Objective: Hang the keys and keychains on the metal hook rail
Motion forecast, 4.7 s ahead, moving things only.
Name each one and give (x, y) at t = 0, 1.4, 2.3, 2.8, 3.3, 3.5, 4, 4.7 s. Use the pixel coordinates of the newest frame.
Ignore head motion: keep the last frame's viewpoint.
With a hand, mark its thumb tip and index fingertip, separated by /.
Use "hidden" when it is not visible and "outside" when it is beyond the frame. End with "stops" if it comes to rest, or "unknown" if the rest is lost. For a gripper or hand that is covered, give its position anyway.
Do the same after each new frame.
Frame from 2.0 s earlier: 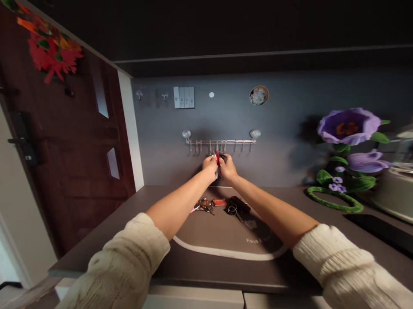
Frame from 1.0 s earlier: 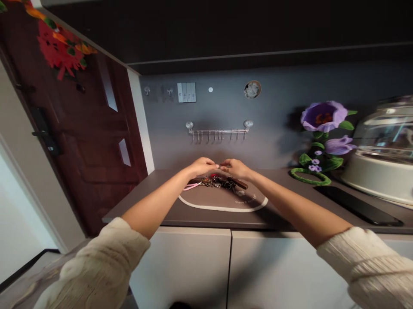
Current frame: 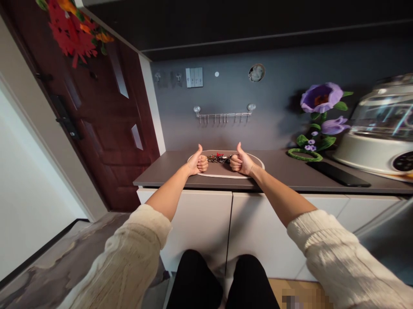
keys with brown strap fob: (214, 159) hidden (210, 155) (210, 155) (212, 154) (212, 153) (210, 152) (207, 144)
left hand: (199, 143)/(198, 160) (213, 157)/(215, 157) (208, 150)/(210, 151) (205, 146)/(207, 147) (208, 148)/(209, 150) (209, 147)/(210, 151) (208, 146)/(210, 149) (199, 138)/(201, 141)
right hand: (240, 143)/(241, 160) (221, 149)/(217, 147) (215, 152)/(211, 151) (212, 150)/(213, 151) (215, 144)/(215, 145) (215, 144)/(214, 145) (212, 146)/(214, 148) (211, 134)/(213, 137)

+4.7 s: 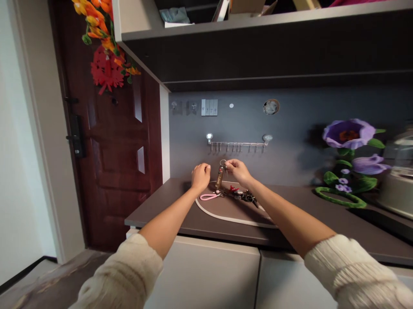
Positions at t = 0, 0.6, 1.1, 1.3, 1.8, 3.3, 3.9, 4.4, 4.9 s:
keys with brown strap fob: (221, 175) (211, 160) (209, 159) (209, 160) stops
keys with pink loop strap: (210, 197) (210, 197) (210, 197) (210, 197) (210, 197) (219, 191) stops
left hand: (211, 167)/(212, 170) (202, 171)/(203, 175) (203, 171)/(204, 175) (203, 171)/(204, 175) (205, 173)/(205, 177) (218, 191)/(218, 192) (215, 185)/(215, 186) (216, 183)/(216, 184) (216, 182)/(218, 181)
right hand: (225, 163)/(226, 167) (215, 148)/(214, 151) (213, 150)/(212, 151) (213, 152)/(212, 153) (216, 153)/(214, 155) (225, 189)/(222, 191) (224, 189)/(220, 189) (222, 186)/(221, 187) (224, 181)/(224, 183)

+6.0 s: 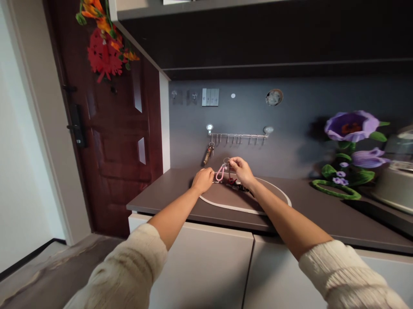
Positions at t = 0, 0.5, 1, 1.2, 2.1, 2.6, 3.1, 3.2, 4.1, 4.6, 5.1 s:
keys with pink loop strap: (221, 172) (219, 155) (216, 151) (215, 149) (214, 152) stops
left hand: (213, 172)/(213, 175) (210, 170)/(211, 174) (210, 170)/(211, 174) (210, 170)/(211, 174) (212, 172)/(212, 175) (214, 176)/(214, 178) (216, 182)/(216, 182) (215, 182)/(215, 182) (212, 174)/(212, 177) (211, 169)/(210, 173) (211, 166)/(210, 171)
right hand: (229, 161)/(229, 162) (224, 146)/(226, 148) unknown

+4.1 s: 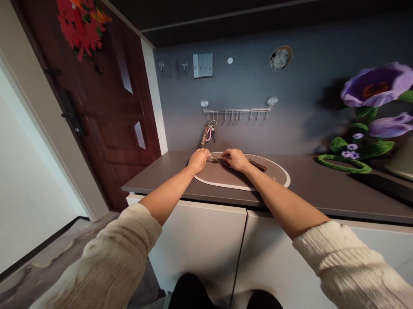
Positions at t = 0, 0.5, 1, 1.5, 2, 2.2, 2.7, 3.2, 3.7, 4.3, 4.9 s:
ring of silver keys: (214, 159) (214, 154) (212, 155) (214, 155) (219, 152) (220, 153) (225, 142) (219, 126) (219, 127) (220, 130) (215, 130)
left hand: (209, 154)/(209, 157) (207, 148)/(207, 153) (207, 146)/(207, 151) (206, 144)/(206, 150) (211, 149)/(211, 152) (214, 153)/(213, 157) (214, 156)/(214, 159) stops
right hand: (224, 158)/(221, 157) (221, 159)/(219, 159) (216, 158)/(217, 160) (219, 153)/(218, 155) (223, 147)/(223, 149) (225, 146)/(225, 148) (227, 136)/(228, 139) (222, 119)/(221, 120) (222, 119)/(220, 121) (223, 123)/(221, 125) (231, 129)/(229, 127)

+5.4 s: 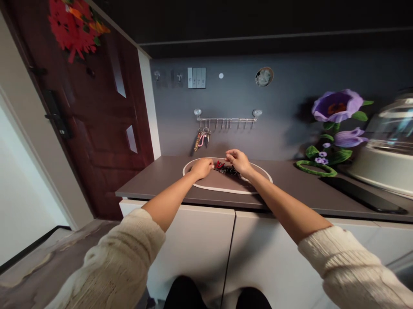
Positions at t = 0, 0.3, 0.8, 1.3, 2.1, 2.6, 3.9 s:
small ring with dark key: hidden hidden (224, 168) (224, 168) (223, 166) (222, 166) (226, 148)
left hand: (213, 166)/(213, 168) (222, 169)/(222, 170) (221, 171)/(221, 172) (216, 164)/(219, 166) (219, 164)/(222, 166) (220, 160)/(220, 163) (215, 157)/(216, 162)
right hand: (227, 155)/(225, 153) (231, 162)/(228, 160) (229, 164)/(225, 163) (227, 165)/(224, 164) (222, 165)/(223, 167) (226, 161)/(226, 162) (227, 147)/(228, 149)

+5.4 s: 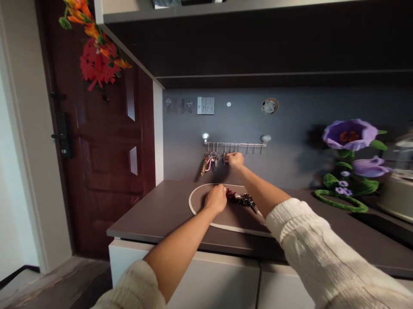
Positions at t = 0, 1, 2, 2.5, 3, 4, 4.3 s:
left hand: (224, 188)/(225, 193) (228, 191)/(228, 196) (223, 191)/(225, 195) (225, 191)/(226, 195) (229, 194)/(232, 196) (225, 188)/(227, 192) (223, 186)/(225, 189)
right hand: (227, 155)/(225, 156) (236, 174)/(234, 177) (234, 202)/(229, 197) (232, 200)/(230, 199) (234, 193)/(232, 198) (235, 190)/(234, 191) (235, 191)/(232, 191)

